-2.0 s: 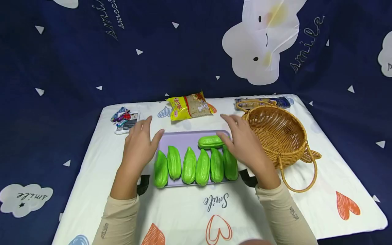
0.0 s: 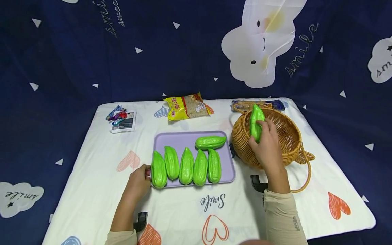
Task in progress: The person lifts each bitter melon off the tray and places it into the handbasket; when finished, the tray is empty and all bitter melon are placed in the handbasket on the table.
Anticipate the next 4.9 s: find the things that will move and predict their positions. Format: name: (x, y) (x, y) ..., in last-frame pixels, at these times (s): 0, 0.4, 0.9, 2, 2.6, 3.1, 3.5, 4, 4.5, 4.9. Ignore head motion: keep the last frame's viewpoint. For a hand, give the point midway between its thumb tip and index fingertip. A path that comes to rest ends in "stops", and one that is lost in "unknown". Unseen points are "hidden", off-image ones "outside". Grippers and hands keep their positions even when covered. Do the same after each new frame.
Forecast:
green bitter melon: (257, 123) (259, 138) (277, 153) stops
green bitter melon: (214, 166) (214, 166) (213, 165) (234, 139) (260, 123) (253, 137) (263, 138) stops
right hand: (252, 129) (241, 137) (210, 171) (231, 150) (257, 132) (251, 135) (209, 161) (199, 169) stops

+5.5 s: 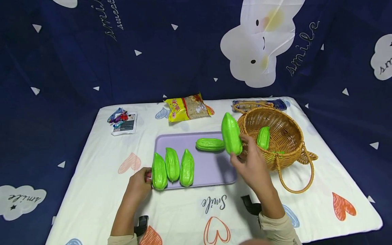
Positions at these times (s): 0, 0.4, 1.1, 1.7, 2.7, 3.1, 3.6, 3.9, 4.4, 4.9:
green bitter melon: (232, 134) (254, 122) (255, 136) stops
green bitter melon: (187, 168) (187, 168) (187, 168) (186, 168) (194, 167) (234, 130) (258, 127) (256, 135) hidden hidden
right hand: (232, 146) (255, 132) (247, 137) (181, 173) (192, 168) (233, 141) (255, 136) (252, 137) (188, 164) (166, 184)

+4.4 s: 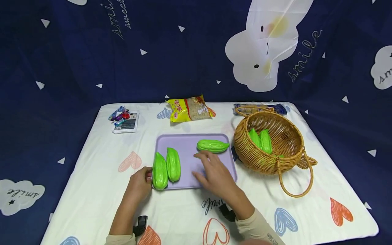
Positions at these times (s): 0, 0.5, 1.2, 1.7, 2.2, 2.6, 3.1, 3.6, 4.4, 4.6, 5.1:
green bitter melon: (173, 165) (173, 165) (174, 167) (175, 165) (178, 166) (231, 126) (265, 125) (263, 139) (268, 144) stops
right hand: (191, 164) (167, 183) (175, 178) (167, 174) (173, 174) (225, 140) (258, 132) (257, 133) (156, 179) stops

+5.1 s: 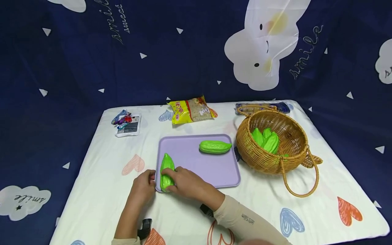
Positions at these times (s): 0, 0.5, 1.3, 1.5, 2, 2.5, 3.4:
green bitter melon: (167, 173) (174, 165) (269, 126) (265, 130) (258, 133) stops
green bitter melon: (215, 147) (215, 147) (215, 147) (215, 147) (215, 147) (213, 147) (218, 136)
right hand: (158, 183) (168, 177) (260, 136) (262, 136) (215, 145) (211, 152) (219, 142)

